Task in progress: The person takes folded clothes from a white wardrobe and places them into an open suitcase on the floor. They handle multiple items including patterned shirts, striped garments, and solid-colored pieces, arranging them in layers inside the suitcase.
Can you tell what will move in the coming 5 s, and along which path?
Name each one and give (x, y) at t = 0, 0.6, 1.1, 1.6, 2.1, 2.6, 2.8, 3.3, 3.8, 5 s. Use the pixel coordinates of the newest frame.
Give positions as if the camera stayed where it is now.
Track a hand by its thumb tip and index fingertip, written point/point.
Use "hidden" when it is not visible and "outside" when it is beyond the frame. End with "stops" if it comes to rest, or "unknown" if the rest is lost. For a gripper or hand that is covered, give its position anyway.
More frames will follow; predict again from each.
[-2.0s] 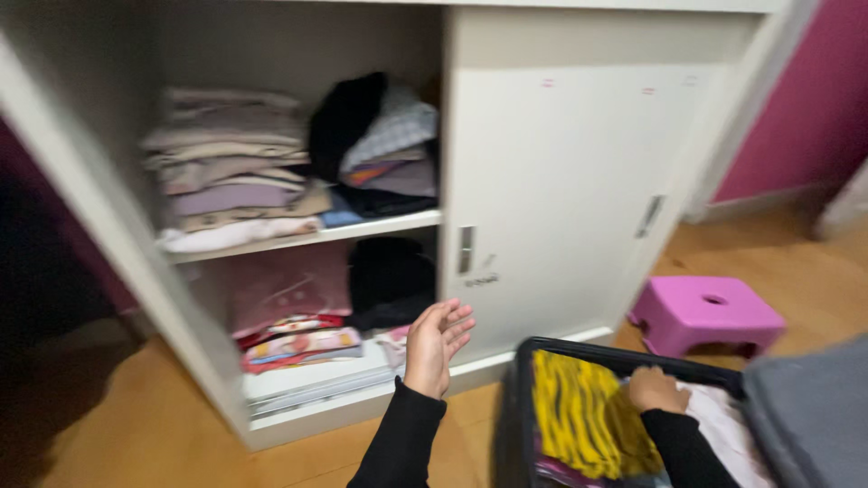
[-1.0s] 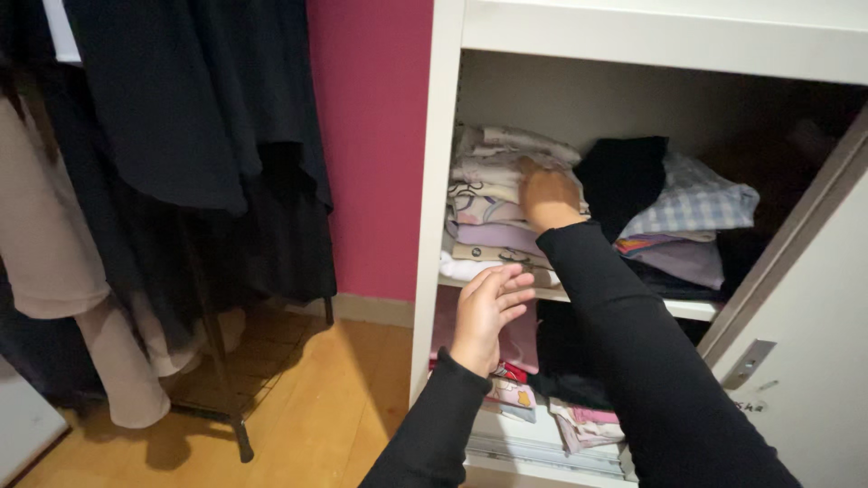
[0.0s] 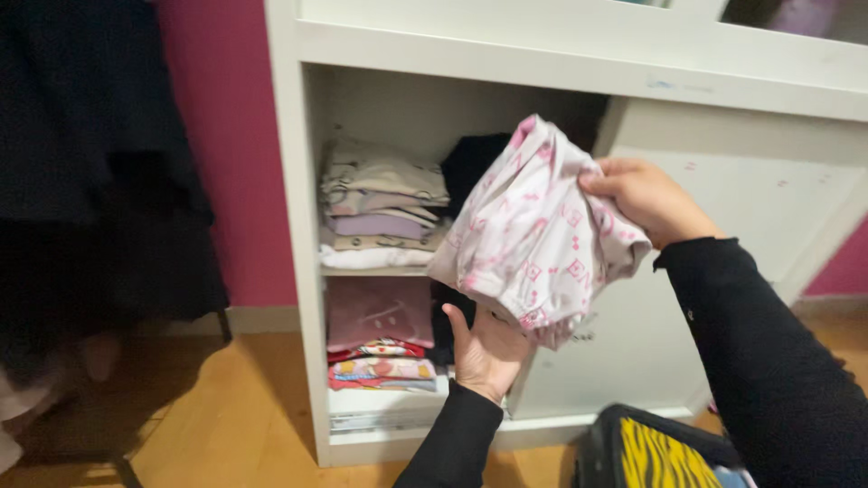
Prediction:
white garment with pink pattern: (536, 230) (710, 419) (696, 487) (673, 481) (676, 483) (669, 483) stops
white shirt with bear print: (384, 172) (384, 172) (384, 172) (384, 172) (384, 172) (384, 172) (384, 172) (384, 172) (372, 160) (567, 373)
left hand: (442, 309)/(499, 270) (657, 399)/(662, 376) (666, 479)/(637, 418) outside/(645, 462) outside/(639, 465) (530, 342)/(527, 331) (485, 300)/(484, 293) (401, 251)/(386, 210) (396, 248)/(379, 214) (510, 324)/(550, 318)
right hand: (585, 180)/(574, 186) (761, 398)/(735, 386) (745, 482)/(751, 465) (654, 476)/(659, 455) (654, 480)/(668, 459) (635, 367)/(634, 365) (594, 310)/(590, 316) (414, 224)/(417, 219) (386, 171)/(378, 156) (585, 328)/(570, 336)

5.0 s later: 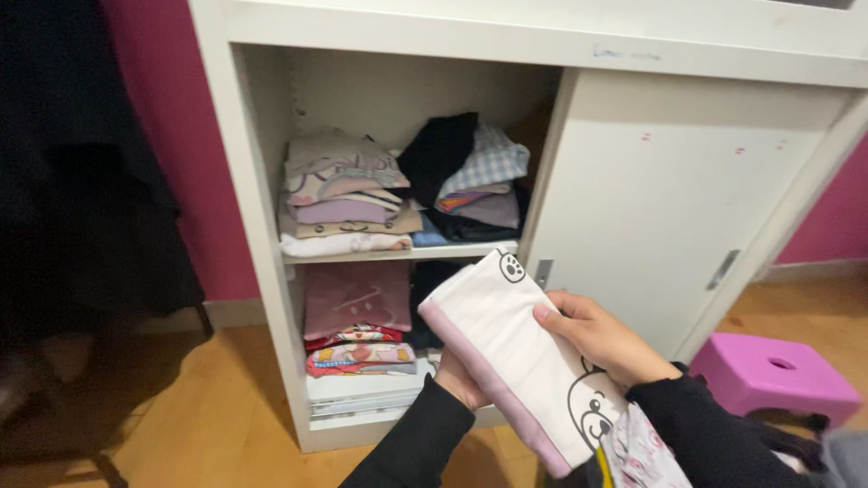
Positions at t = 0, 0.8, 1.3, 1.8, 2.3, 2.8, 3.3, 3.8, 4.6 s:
white shirt with bear print: (526, 355) (701, 462) outside outside outside hidden hidden hidden hidden
pale lilac shirt with cartoon and text: (342, 165) (342, 165) (342, 165) (342, 165) (342, 165) (342, 165) (342, 165) (342, 165) (365, 261)
left hand: (470, 309)/(509, 301) (607, 390)/(663, 392) outside outside outside (574, 386)/(584, 396) (412, 292)/(427, 291) (346, 268)/(367, 268) (317, 233)/(356, 205)
right hand: (538, 310)/(525, 318) (781, 481)/(746, 469) outside outside outside outside (483, 287)/(487, 288) (347, 199)/(319, 176) (378, 311)/(350, 286)

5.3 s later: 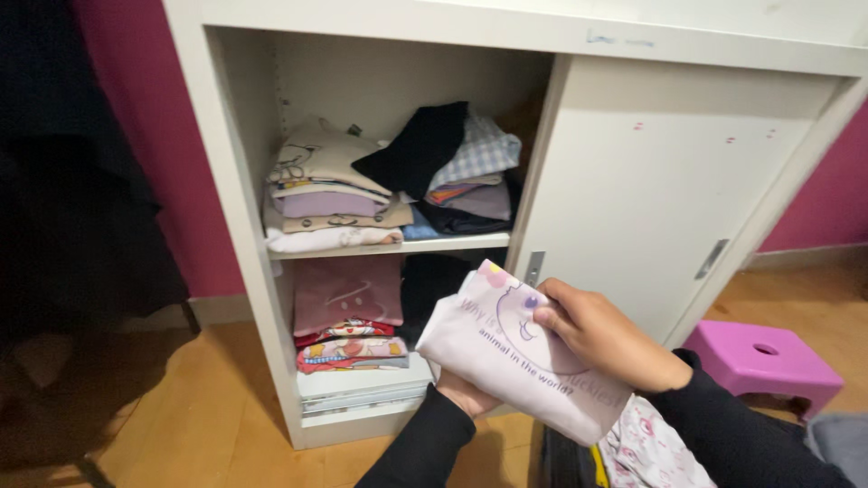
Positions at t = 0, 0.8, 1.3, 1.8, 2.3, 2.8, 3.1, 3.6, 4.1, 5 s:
pale lilac shirt with cartoon and text: (526, 352) (695, 426) outside outside outside outside outside stops
black folded garment: (416, 149) (416, 149) (416, 149) (416, 149) (416, 149) (416, 149) (416, 149) (416, 149) (411, 138) (448, 174)
left hand: (456, 310)/(510, 302) (614, 374)/(660, 374) outside outside outside (645, 461)/(628, 466) (565, 363)/(570, 371) (390, 269)/(405, 268) (338, 266)/(355, 263) (394, 258)/(405, 242)
right hand: (535, 313)/(539, 309) (738, 441)/(707, 433) outside outside outside outside (638, 440)/(652, 459) (437, 255)/(440, 252) (368, 188)/(359, 157) (475, 83)/(477, 91)

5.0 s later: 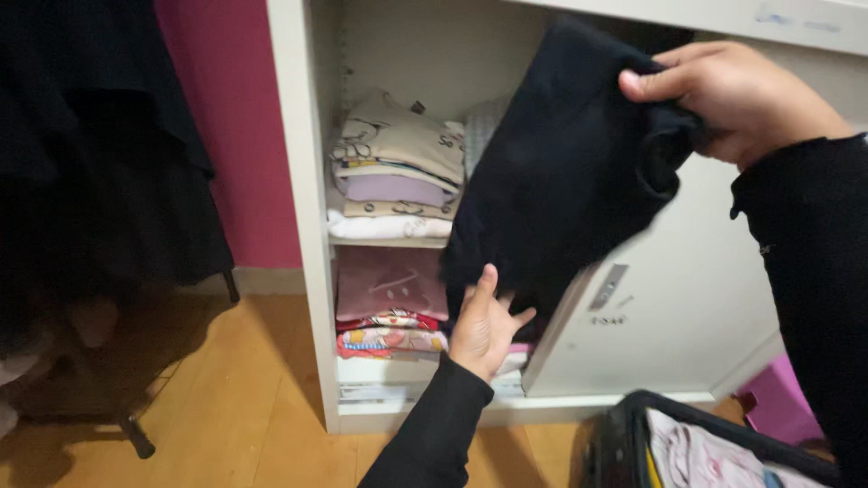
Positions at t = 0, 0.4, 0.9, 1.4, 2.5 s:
black folded garment: (563, 183) (661, 331) (710, 433) outside outside
left hand: (488, 273)/(492, 252) (546, 343)/(570, 339) (690, 403)/(713, 402) (751, 479)/outside (603, 365)/(622, 370)
right hand: (631, 81)/(623, 89) (747, 241)/(727, 258) (699, 476)/(731, 400) outside (693, 433)/(702, 426)

